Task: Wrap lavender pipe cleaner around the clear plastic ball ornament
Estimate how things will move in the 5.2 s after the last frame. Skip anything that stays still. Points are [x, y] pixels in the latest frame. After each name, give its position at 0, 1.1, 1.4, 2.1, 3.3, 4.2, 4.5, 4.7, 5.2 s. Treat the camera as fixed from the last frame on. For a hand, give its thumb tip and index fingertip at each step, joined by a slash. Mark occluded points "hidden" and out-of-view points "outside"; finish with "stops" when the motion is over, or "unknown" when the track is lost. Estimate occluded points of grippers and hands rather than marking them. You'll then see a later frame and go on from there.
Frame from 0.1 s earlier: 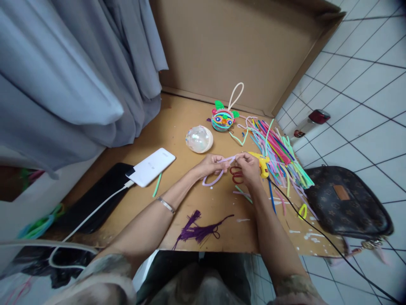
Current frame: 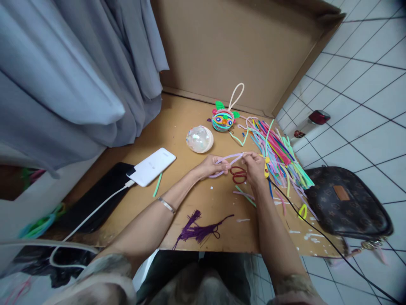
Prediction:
lavender pipe cleaner: [228, 163] [238, 157] [231, 152] [227, 162] [242, 145] [240, 150] [240, 149] [240, 149] [238, 147]
left hand: [233, 168]/[227, 170] [230, 159]/[224, 171] [217, 141]/[226, 162] [233, 163]/[229, 160] [232, 160]/[229, 165] [224, 162]/[225, 164] stops
right hand: [243, 155]/[243, 158] [259, 152]/[259, 156] [252, 154]/[257, 160] [230, 161]/[234, 164] [238, 149]/[235, 159] [233, 157]/[229, 160] [232, 157]/[228, 161] [232, 157]/[229, 161] [244, 149]/[242, 157]

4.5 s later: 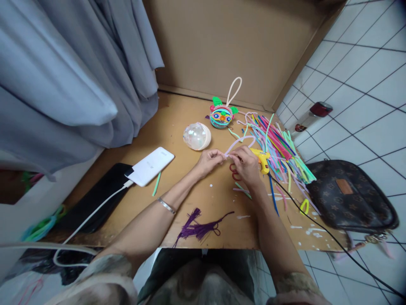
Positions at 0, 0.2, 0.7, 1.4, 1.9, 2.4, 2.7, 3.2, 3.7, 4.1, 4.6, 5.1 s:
lavender pipe cleaner: [239, 145] [239, 146] [236, 143] [242, 144] [221, 138] [204, 132] [232, 153] [230, 152] stops
clear plastic ball ornament: [197, 136] [197, 136] [197, 136] [197, 136] [197, 136] [210, 137] [228, 144] stops
right hand: [230, 154]/[227, 158] [231, 153]/[228, 158] [242, 145]/[241, 154] [234, 148]/[233, 156] [221, 150]/[222, 141] [219, 146]/[218, 133] [238, 154]/[238, 144] [247, 146]/[241, 147] [244, 148]/[241, 148] [243, 148]/[243, 150] stops

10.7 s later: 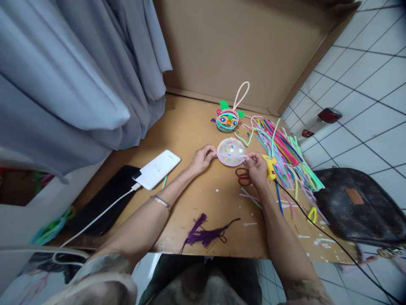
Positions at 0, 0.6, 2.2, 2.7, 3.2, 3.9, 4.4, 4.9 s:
left hand: [215, 153]/[215, 155] [216, 153]/[216, 154] [217, 149]/[214, 155] [211, 146]/[212, 153] [218, 154]/[215, 153] [222, 157]/[216, 156] [220, 155]/[215, 157] [219, 154]/[215, 157]

